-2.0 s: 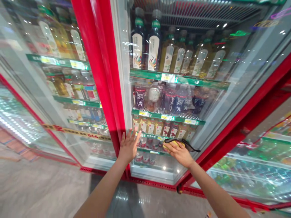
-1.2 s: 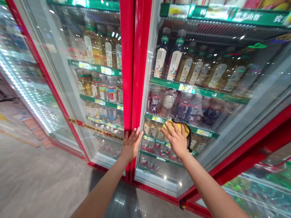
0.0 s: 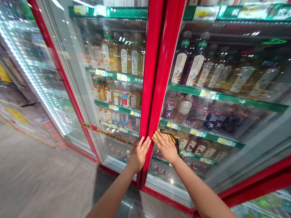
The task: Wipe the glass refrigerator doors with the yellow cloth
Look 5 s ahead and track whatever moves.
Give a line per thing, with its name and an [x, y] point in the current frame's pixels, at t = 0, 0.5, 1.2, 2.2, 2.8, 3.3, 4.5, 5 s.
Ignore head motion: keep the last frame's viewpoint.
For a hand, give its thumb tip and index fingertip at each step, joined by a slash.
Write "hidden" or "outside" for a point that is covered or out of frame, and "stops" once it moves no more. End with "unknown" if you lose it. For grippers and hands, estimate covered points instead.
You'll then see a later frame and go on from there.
yellow cloth with black trim: [165, 139] [166, 131] [175, 56] [161, 153] [174, 105] [169, 119] [213, 141] [249, 139]
left hand: [143, 152]/[151, 141] [144, 146]/[151, 135] [144, 136]/[153, 124] [134, 157]/[141, 144] [139, 141]/[146, 125] [140, 141]/[148, 126] [170, 142]/[177, 128] [182, 143]/[192, 130]
right hand: [159, 145]/[153, 139] [158, 137]/[153, 131] [164, 75]/[156, 69] [157, 154]/[154, 154] [165, 116]/[157, 107] [162, 128]/[156, 122] [204, 144]/[200, 134] [233, 142]/[237, 130]

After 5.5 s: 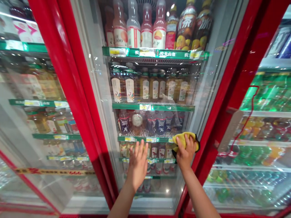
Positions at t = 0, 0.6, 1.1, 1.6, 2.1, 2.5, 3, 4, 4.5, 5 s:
yellow cloth with black trim: [186, 142] [193, 147] [199, 151] [201, 146] [203, 137] [194, 157] [188, 153] [188, 148] [193, 136] [206, 126]
left hand: [144, 158]/[148, 144] [159, 160]/[163, 146] [173, 164]/[180, 150] [177, 165]/[183, 152] [179, 163]/[183, 150] [176, 163]/[182, 150] [172, 160]/[178, 148] [170, 157]/[173, 144] [165, 151]/[169, 140] [165, 150]/[170, 138]
right hand: [181, 147]/[175, 138] [189, 152]/[182, 145] [197, 155]/[194, 146] [196, 149]/[201, 139] [194, 141]/[202, 129] [192, 164]/[198, 151] [185, 158]/[178, 150] [182, 152]/[176, 145] [187, 142]/[179, 135] [202, 130]/[200, 121]

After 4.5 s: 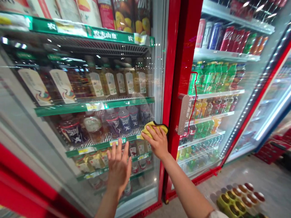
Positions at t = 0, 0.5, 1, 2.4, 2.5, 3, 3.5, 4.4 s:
yellow cloth with black trim: [155, 131] [163, 118] [147, 105] [142, 109] [132, 107] [122, 109] [104, 105] [104, 122]
left hand: [129, 155]/[128, 142] [127, 155]/[128, 141] [124, 158]/[124, 144] [87, 142]/[81, 124] [89, 141]/[82, 123] [135, 116]/[131, 100] [116, 117]/[112, 102] [120, 134]/[115, 118]
right hand: [150, 138]/[141, 133] [161, 123]/[156, 115] [145, 113]/[137, 104] [135, 119]/[125, 110] [120, 116]/[116, 101] [139, 111]/[134, 102] [138, 124]/[135, 117] [134, 130]/[131, 124]

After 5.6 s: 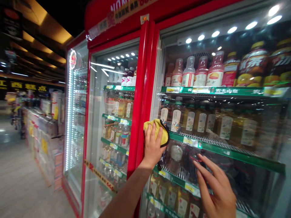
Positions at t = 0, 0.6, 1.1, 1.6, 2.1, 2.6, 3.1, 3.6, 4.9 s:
yellow cloth with black trim: [156, 133] [140, 149] [144, 108] [140, 151] [156, 111] [157, 124] [159, 120] [175, 130] [220, 113]
left hand: [164, 143]/[161, 128] [140, 160]/[148, 147] [147, 120]/[150, 104] [143, 161]/[148, 148] [166, 118]/[158, 102] [168, 132]/[163, 117] [169, 129]/[168, 113] [173, 137]/[187, 127] [222, 129]/[246, 108]
right hand: [198, 176]/[193, 163] [180, 172]/[174, 162] [188, 164]/[183, 155] [185, 172]/[180, 162] [203, 173]/[197, 162] [221, 177]/[216, 165] [238, 185]/[230, 172] [244, 175]/[236, 161] outside/[282, 168]

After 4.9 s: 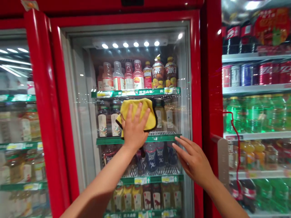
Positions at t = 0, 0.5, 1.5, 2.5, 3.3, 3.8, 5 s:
yellow cloth with black trim: [137, 116] [150, 106] [183, 126] [186, 129] [184, 111] [184, 109] [164, 95]
left hand: [143, 128]/[149, 110] [156, 118]/[162, 99] [186, 135]/[196, 121] [192, 143]/[199, 123] [193, 122]/[195, 104] [192, 120]/[194, 100] [177, 101]/[177, 85]
right hand: [180, 154]/[171, 145] [196, 151]/[186, 143] [220, 146]/[214, 134] [203, 141]/[198, 126] [203, 124]/[191, 111] [200, 118]/[187, 106] [215, 120]/[202, 113]

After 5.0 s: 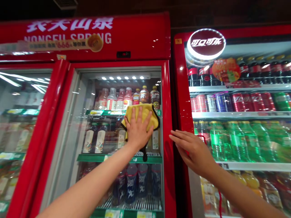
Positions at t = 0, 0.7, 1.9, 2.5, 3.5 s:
yellow cloth with black trim: [140, 119] [141, 124] [88, 120] [80, 130] [55, 115]
left hand: [153, 124]/[152, 111] [151, 136]/[154, 121] [99, 126]/[98, 114] [94, 137]/[87, 121] [67, 122]/[65, 109]
right hand: [178, 144]/[166, 137] [162, 141]/[152, 135] [118, 148]/[111, 143] [116, 144]/[106, 137] [113, 147]/[101, 139]

